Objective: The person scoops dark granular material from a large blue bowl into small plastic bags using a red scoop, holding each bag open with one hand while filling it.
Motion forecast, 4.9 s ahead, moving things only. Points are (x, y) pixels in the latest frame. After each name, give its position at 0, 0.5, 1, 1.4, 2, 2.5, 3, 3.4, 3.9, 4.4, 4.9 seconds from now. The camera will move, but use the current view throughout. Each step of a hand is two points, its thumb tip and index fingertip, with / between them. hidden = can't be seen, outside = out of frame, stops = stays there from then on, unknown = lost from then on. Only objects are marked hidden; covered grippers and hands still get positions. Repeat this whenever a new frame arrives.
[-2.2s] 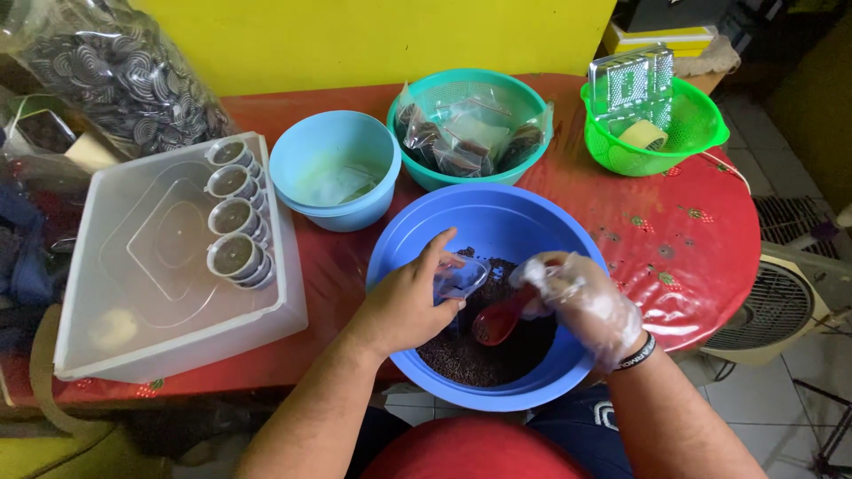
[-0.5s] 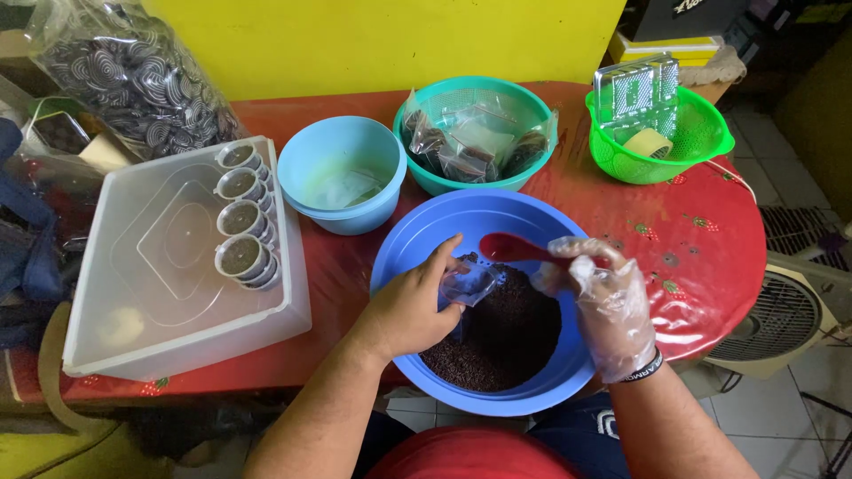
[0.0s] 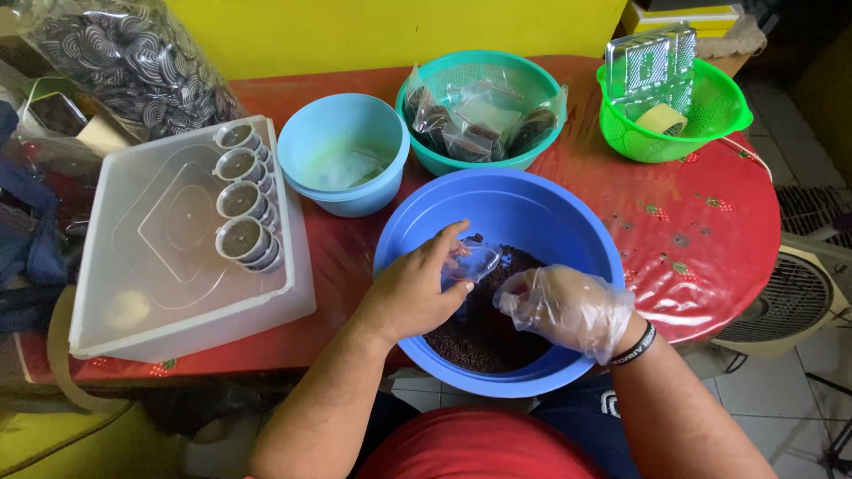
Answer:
red plastic scoop: (507, 311) (515, 251) (539, 256) (504, 302) (515, 281) (509, 271) (500, 314) (506, 242) (504, 306) (506, 295) (522, 223)
left hand: (463, 290)/(467, 222) (454, 289)/(458, 215) (454, 292)/(461, 226) (473, 311)/(475, 233) (467, 293)/(466, 219) stops
right hand: (502, 299)/(497, 295) (568, 247)/(560, 241) (579, 240)/(561, 239) (509, 291)/(503, 293) (566, 244)/(555, 241) (529, 262)/(517, 256) (520, 272)/(506, 281) (548, 258)/(541, 244) (513, 294)/(498, 286) (553, 258)/(538, 262) (561, 233)/(552, 222)

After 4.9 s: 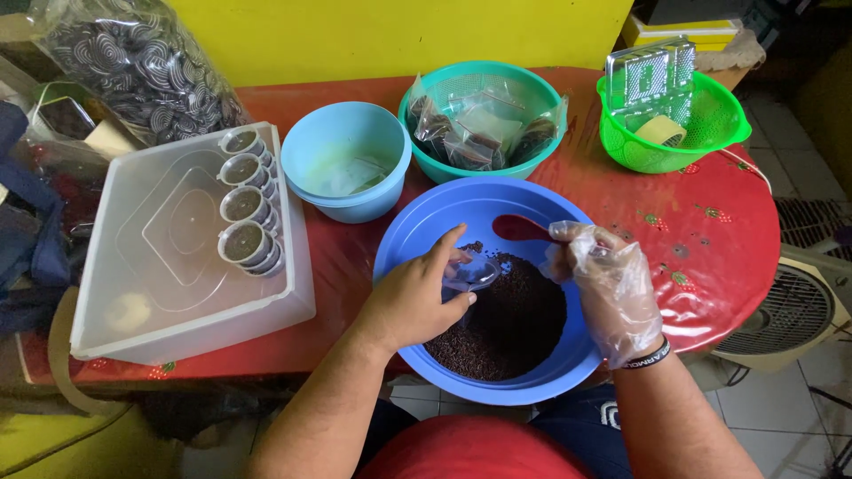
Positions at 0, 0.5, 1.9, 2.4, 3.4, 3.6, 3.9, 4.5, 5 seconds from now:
red plastic scoop: (524, 230) (498, 331) (504, 306) (512, 259) (509, 237) (506, 263) (503, 320) (506, 246) (504, 318)
right hand: (563, 241)/(554, 230) (498, 296)/(498, 305) (550, 269)/(535, 270) (543, 254)/(524, 247) (558, 253)/(547, 239) (530, 261)/(522, 254) (509, 300)/(497, 314) (557, 259)/(547, 248) (503, 302)/(500, 297)

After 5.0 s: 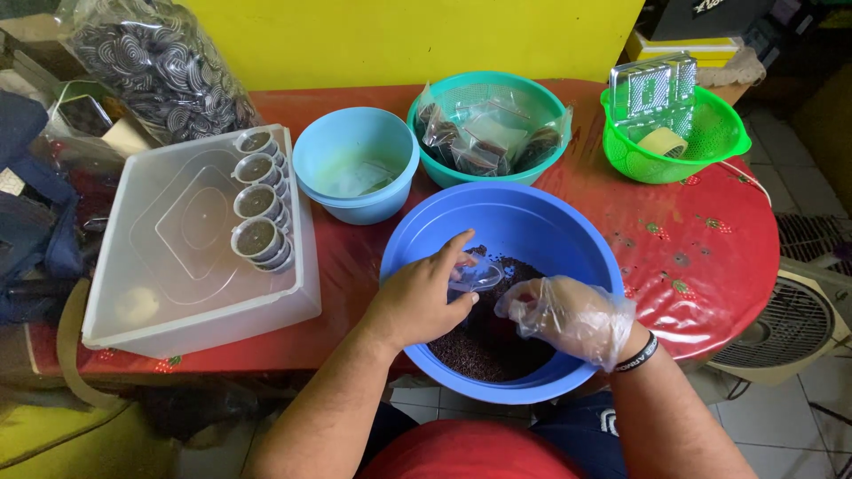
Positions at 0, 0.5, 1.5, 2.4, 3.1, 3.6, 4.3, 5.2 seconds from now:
red plastic scoop: (507, 319) (508, 284) (503, 312) (506, 321) (523, 238) (501, 327) (507, 328) (525, 246)
small clear plastic bag: (477, 275) (466, 274) (473, 273) (475, 279) (478, 279) (479, 287) (481, 297) (481, 289)
left hand: (469, 301)/(471, 232) (467, 302)/(473, 231) (468, 300)/(466, 229) (471, 311)/(472, 234) (472, 308)/(474, 235) (475, 318)/(481, 242) (466, 313)/(485, 251) (471, 306)/(480, 251)
right hand: (507, 303)/(504, 298) (557, 267)/(544, 261) (542, 280)/(528, 283) (512, 313)/(499, 296) (559, 251)/(549, 246) (505, 298)/(502, 308) (503, 307)/(497, 310) (568, 250)/(559, 241)

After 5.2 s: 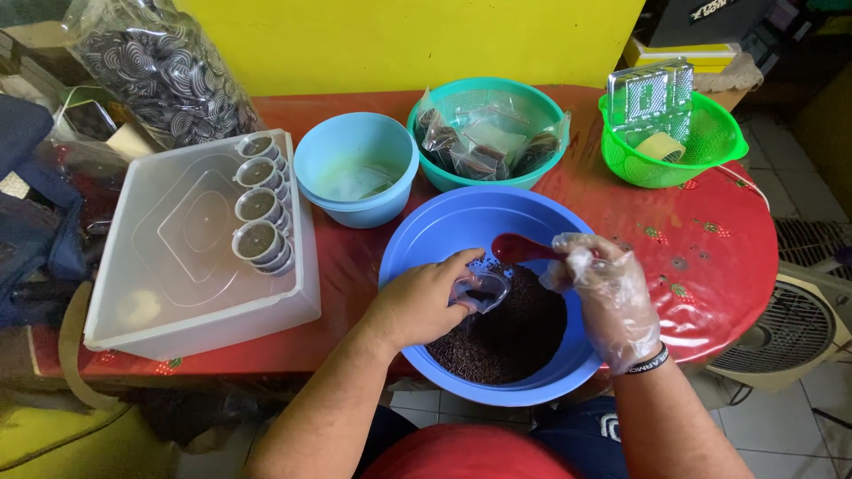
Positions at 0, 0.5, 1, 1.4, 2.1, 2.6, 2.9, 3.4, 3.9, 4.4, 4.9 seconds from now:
red plastic scoop: (524, 249) (502, 324) (507, 268) (521, 266) (506, 309) (513, 277) (522, 277) (500, 327) (510, 273) (504, 301) (495, 335)
small clear plastic bag: (481, 291) (471, 274) (474, 286) (476, 281) (475, 280) (468, 290) (476, 288) (476, 285) (471, 291) (477, 280) (471, 278)
left hand: (470, 308)/(479, 253) (462, 297)/(466, 234) (461, 303)/(474, 243) (465, 303)/(472, 244) (461, 301)/(472, 246) (463, 309)/(474, 254) (462, 308)/(474, 253) (472, 312)/(476, 246) (467, 312)/(482, 251) (463, 300)/(472, 246) (466, 305)/(469, 244)
right hand: (566, 252)/(558, 244) (503, 302)/(501, 310) (563, 273)/(556, 266) (553, 258)/(544, 254) (552, 284)/(540, 284) (549, 266)/(542, 260) (544, 257)/(537, 258) (516, 299)/(511, 305) (579, 270)/(565, 265) (523, 278)/(520, 284) (531, 304)/(516, 309)

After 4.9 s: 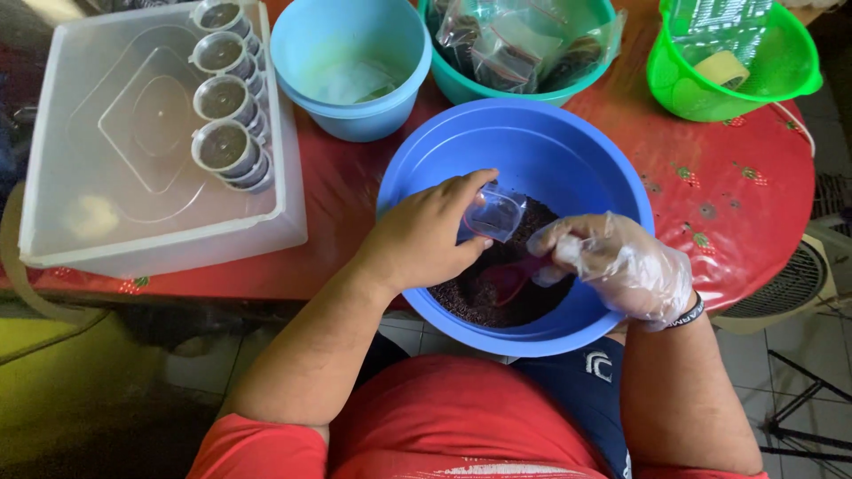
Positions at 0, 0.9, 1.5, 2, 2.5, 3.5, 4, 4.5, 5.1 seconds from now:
red plastic scoop: (510, 278) (512, 266) (530, 252) (555, 189) (511, 279) (511, 263) (530, 240) (529, 232) (524, 261)
right hand: (556, 248)/(537, 252) (534, 246)/(520, 242) (604, 222)/(586, 217) (604, 191)/(588, 187) (526, 264)/(513, 259) (524, 248)/(514, 249) (603, 216)/(584, 214) (560, 220)/(541, 215) (587, 229)/(568, 231)

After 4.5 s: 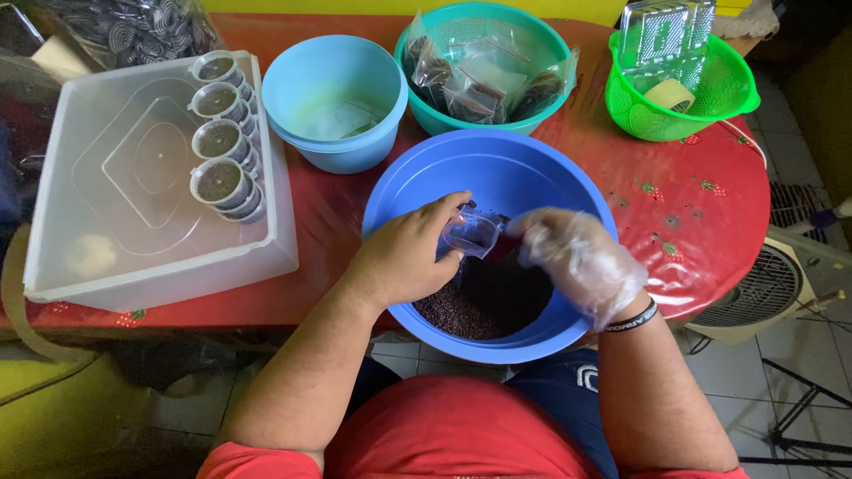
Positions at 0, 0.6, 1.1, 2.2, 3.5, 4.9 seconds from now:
red plastic scoop: (503, 247) (499, 273) (513, 234) (518, 200) (502, 269) (516, 234)
right hand: (530, 234)/(513, 232) (552, 240)/(537, 243) (538, 221)/(525, 221) (578, 202)/(569, 199) (554, 237)/(542, 238) (551, 217)/(536, 217)

